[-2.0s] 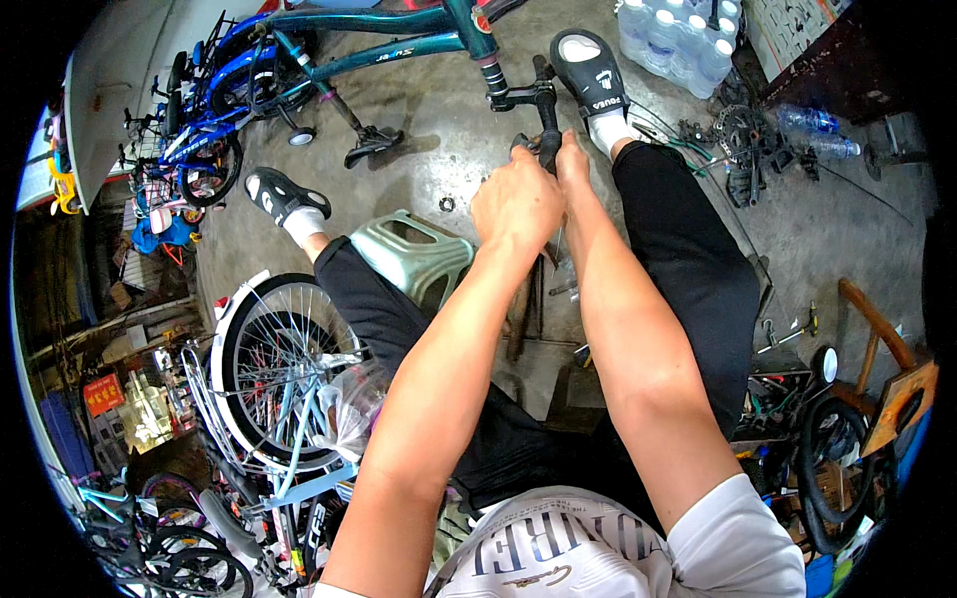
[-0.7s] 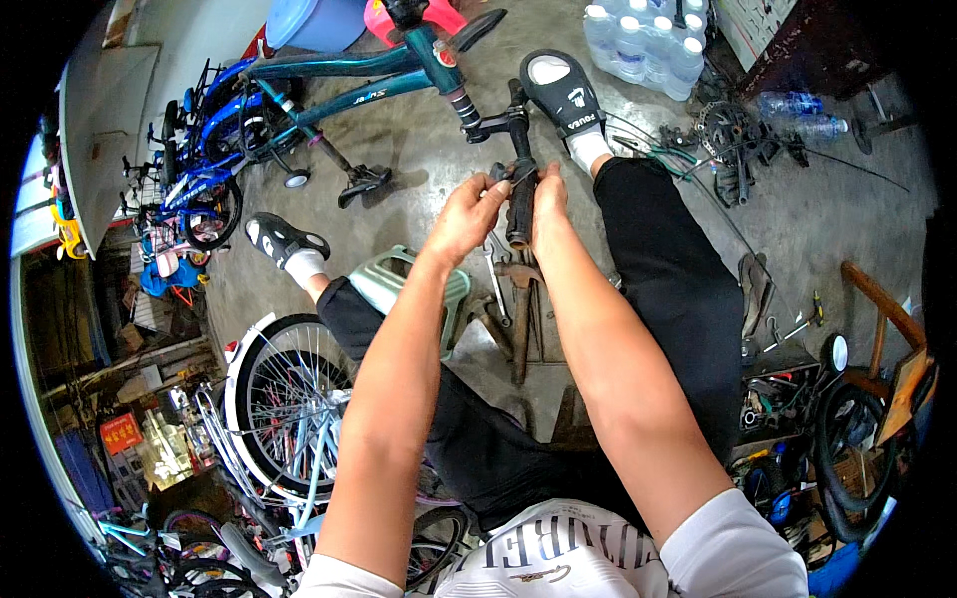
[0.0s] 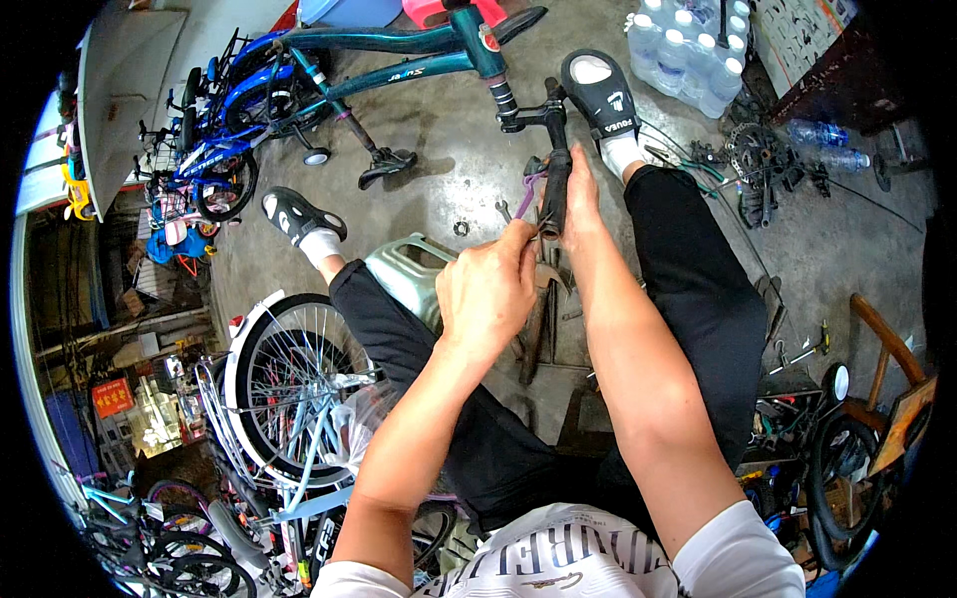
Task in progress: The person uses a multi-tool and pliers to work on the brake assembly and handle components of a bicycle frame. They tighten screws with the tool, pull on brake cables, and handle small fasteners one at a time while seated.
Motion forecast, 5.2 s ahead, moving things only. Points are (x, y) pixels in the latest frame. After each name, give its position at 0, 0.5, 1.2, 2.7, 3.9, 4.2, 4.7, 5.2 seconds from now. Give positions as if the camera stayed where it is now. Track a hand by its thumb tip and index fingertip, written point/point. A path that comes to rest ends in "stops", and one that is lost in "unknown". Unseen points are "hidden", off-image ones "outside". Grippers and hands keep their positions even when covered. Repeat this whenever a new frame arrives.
teal bicycle frame with fork and handlebar: (413, 70) (414, 68) (428, 67) (417, 72) (412, 71) (414, 73) (419, 71) (447, 64)
black rubber handlebar grip: (553, 199) (553, 199) (563, 187) (560, 197) (569, 195) (568, 201) (587, 198) (592, 196)
small thin-bladed hand tool: hidden hidden hidden hidden hidden (537, 218) (553, 224) (558, 232)
left hand: (531, 247)/(526, 235) (534, 244)/(524, 238) (546, 213)/(533, 208) (537, 229)/(524, 230) (534, 208)/(533, 216) (538, 207)/(531, 223) (549, 215)/(542, 225) (559, 221)/(557, 231)
right hand: (578, 143)/(548, 164) (577, 142)/(549, 162) (579, 144)/(554, 161) (581, 148)/(553, 162) (590, 146)/(556, 161) (597, 148)/(557, 165) (602, 149)/(567, 166) (602, 146)/(567, 166)

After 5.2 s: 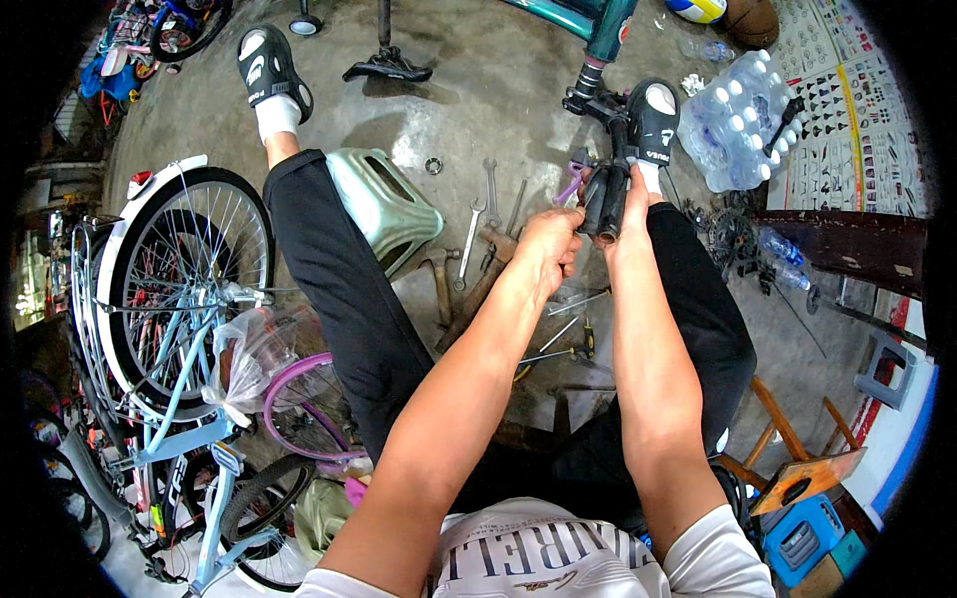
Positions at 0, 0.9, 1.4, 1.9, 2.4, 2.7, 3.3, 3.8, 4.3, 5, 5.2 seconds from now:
teal bicycle frame with fork and handlebar: (546, 9) (567, 19) (554, 9) outside outside outside outside outside outside outside outside
black rubber handlebar grip: (604, 202) (619, 200) (633, 203) (644, 216) (728, 245) (560, 108) (520, 93) stops
purple and black brake lever: (579, 167) (579, 167) (579, 167) (579, 167) (579, 167) (579, 167) (579, 167) (582, 166) (578, 199) (573, 202) (569, 202)
small thin-bladed hand tool: (577, 221) (572, 244) (593, 217) (599, 208) (602, 206) (600, 208) (595, 213) (528, 204) (547, 192) (576, 175) (546, 185)
left hand: (583, 211)/(577, 220) (560, 247)/(572, 275) (606, 218)/(608, 233) (614, 216)/(614, 226) (606, 213)/(615, 221) (602, 223)/(608, 229) (604, 224)/(603, 239) (530, 213)/(538, 223) (549, 177)/(555, 194) (558, 172)/(567, 203) (540, 241)/(545, 243)
right hand: (635, 165)/(596, 164) (642, 157)/(603, 181) (638, 146)/(655, 188) (643, 154)/(653, 169) (790, 193)/(767, 197) (623, 97)/(611, 108) (608, 145)/(597, 160) (608, 159)/(591, 170) (608, 190)/(586, 200) (606, 174)/(601, 196) (604, 177)/(604, 199)

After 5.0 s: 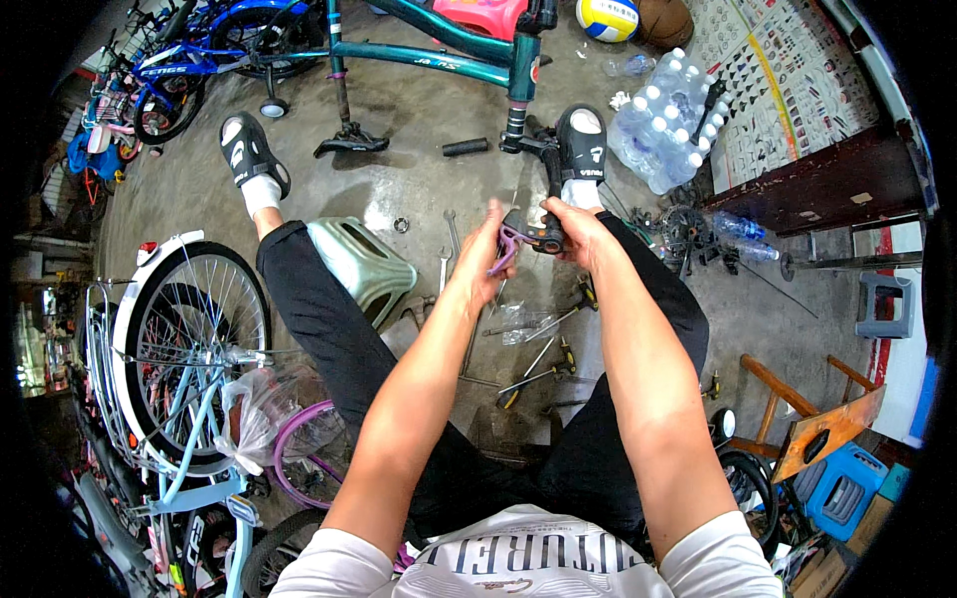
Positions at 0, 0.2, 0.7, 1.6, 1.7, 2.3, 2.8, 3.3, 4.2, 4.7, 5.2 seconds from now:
teal bicycle frame with fork and handlebar: (444, 63) (448, 65) (443, 62) (439, 70) (439, 67) (437, 62) (444, 64) (390, 67) (411, 66) (407, 71) (427, 64)
purple and black brake lever: (516, 230) (515, 232) (519, 231) (522, 234) (505, 260) (465, 265) (468, 201) stops
small thin-bladed hand tool: (511, 206) (492, 222) (458, 248) (460, 240) stops
left hand: (497, 207)/(511, 232) (501, 274)/(506, 275) (462, 260)/(439, 253) (542, 238)/(525, 238) (530, 248)/(545, 252) (490, 286)/(475, 292) (491, 303)/(477, 288) (464, 277)/(454, 269) (464, 281)/(456, 270) (467, 291)/(458, 284) (465, 287)/(457, 279)
right hand: (542, 200)/(543, 221) (541, 204)/(546, 223) (543, 197)/(544, 221) (528, 209)/(526, 217) (530, 207)/(529, 215) (536, 193)/(544, 211) (552, 193)/(549, 210) (575, 206)/(564, 224) (559, 222)/(559, 238) (553, 239)/(560, 253) (591, 231)/(593, 245)

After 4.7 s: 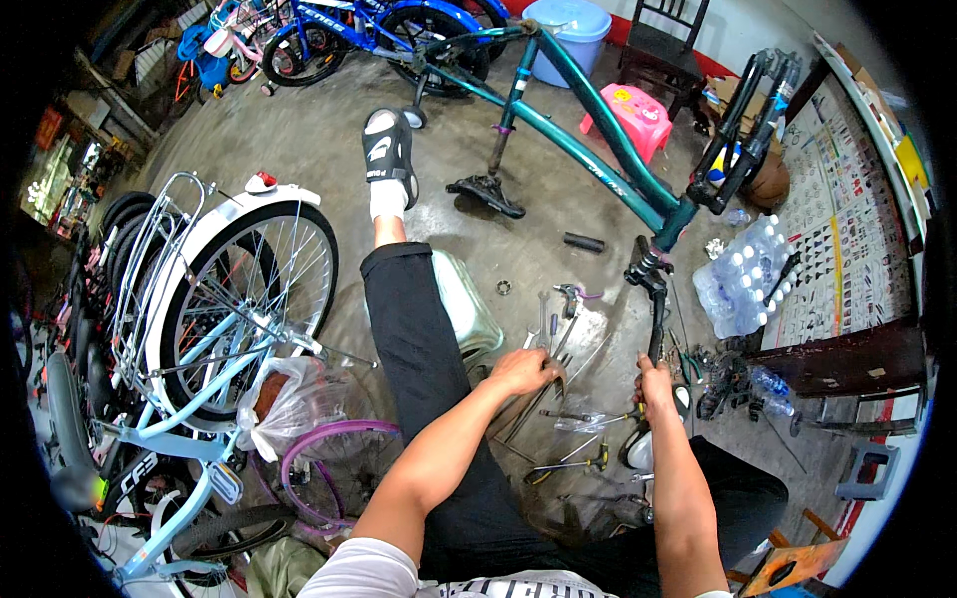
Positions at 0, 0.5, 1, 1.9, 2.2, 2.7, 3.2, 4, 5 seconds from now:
teal bicycle frame with fork and handlebar: (588, 161) (608, 165) (587, 203) (576, 225) (565, 204) (574, 206) (578, 202) (578, 193) (578, 193)
purple and black brake lever: (571, 292) (571, 292) (571, 292) (571, 292) (571, 292) (571, 292) (565, 292) (619, 370) (650, 361)
left hand: (554, 372)/(544, 362) (554, 367)/(544, 358) (588, 192)/(613, 144) (588, 194)/(595, 152) (576, 176)/(576, 134) (593, 176)/(599, 137) (571, 311)/(551, 310) (593, 410)/(588, 383) (616, 418)/(605, 351)
right hand: (641, 353)/(640, 366) (673, 355)/(669, 367) (632, 390)/(631, 401) (798, 276)/(800, 244) (774, 194)/(773, 206) (775, 218)/(770, 223) (784, 223)/(774, 229) (768, 287)/(756, 277) (646, 384)/(617, 366)

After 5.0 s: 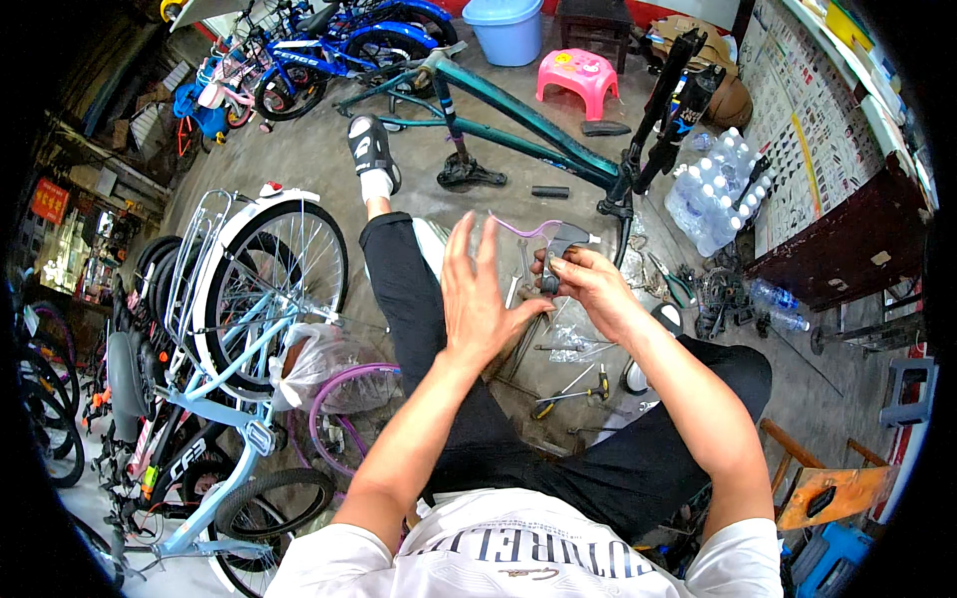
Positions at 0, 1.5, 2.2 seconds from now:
purple and black brake lever: (561, 242) (548, 264) (547, 300)
left hand: (544, 297)/(500, 229) (549, 321)/(520, 253) (537, 327)/(530, 311)
right hand: (558, 260)/(540, 256) (555, 286)/(546, 276) (574, 291)/(592, 272)

